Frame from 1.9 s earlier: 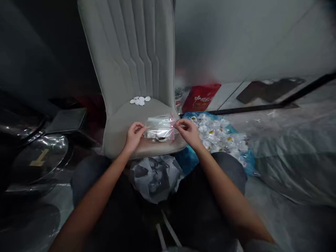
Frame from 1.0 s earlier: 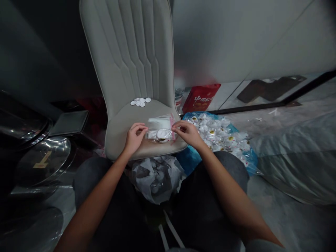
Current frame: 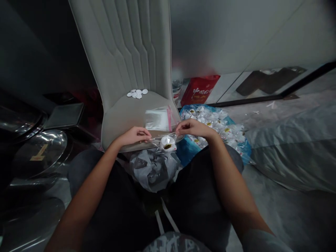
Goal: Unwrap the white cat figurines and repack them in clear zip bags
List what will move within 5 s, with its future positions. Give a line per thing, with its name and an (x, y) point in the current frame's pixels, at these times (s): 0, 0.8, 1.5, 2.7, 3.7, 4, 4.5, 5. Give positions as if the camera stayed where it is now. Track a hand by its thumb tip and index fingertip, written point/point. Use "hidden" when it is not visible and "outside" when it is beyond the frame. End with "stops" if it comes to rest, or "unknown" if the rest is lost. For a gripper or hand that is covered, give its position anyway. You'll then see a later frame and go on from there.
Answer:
left hand: (152, 139)/(150, 139) (156, 159)/(157, 160) (147, 133)/(151, 128) (146, 124)/(146, 121) (150, 123)/(148, 120) (152, 120)/(152, 117) (145, 129)/(144, 123) (145, 132)/(143, 122)
right hand: (176, 134)/(175, 135) (180, 130)/(175, 131) (181, 130)/(183, 135) (169, 122)/(168, 124) (168, 121)/(168, 124) (187, 127)/(185, 130) (187, 131)/(182, 124) (167, 127)/(166, 120)

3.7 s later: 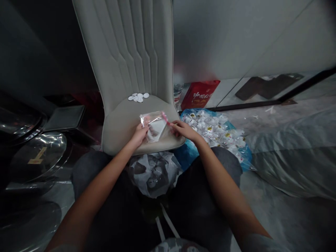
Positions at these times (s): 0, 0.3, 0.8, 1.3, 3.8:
left hand: (152, 128)/(150, 124) (153, 125)/(153, 122) (146, 134)/(145, 127) (146, 136)/(145, 127) unknown
right hand: (169, 126)/(170, 128) (188, 132)/(186, 134) (188, 135)/(183, 128) (168, 132)/(168, 125) unknown

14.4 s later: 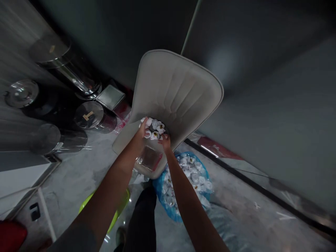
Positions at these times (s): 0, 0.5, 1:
handful of white fittings: (154, 129) (149, 135) (149, 135)
left hand: (146, 118)/(150, 123) (138, 155)/(139, 157) unknown
right hand: (161, 135)/(163, 134) (179, 179)/(179, 179) outside

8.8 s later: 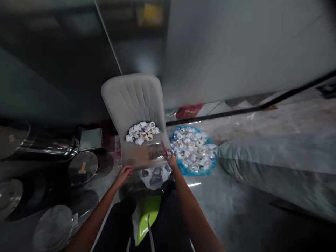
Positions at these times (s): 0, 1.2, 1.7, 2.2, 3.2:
white fitting with yellow label: hidden (144, 155) (148, 157) (147, 146) (147, 145)
left hand: (135, 167)/(134, 166) (143, 154)/(146, 153) (151, 153)/(151, 156) (149, 145)/(148, 143) (148, 143)/(147, 140)
right hand: (167, 153)/(170, 149) (155, 164)/(152, 161) (155, 153)/(153, 152) unknown

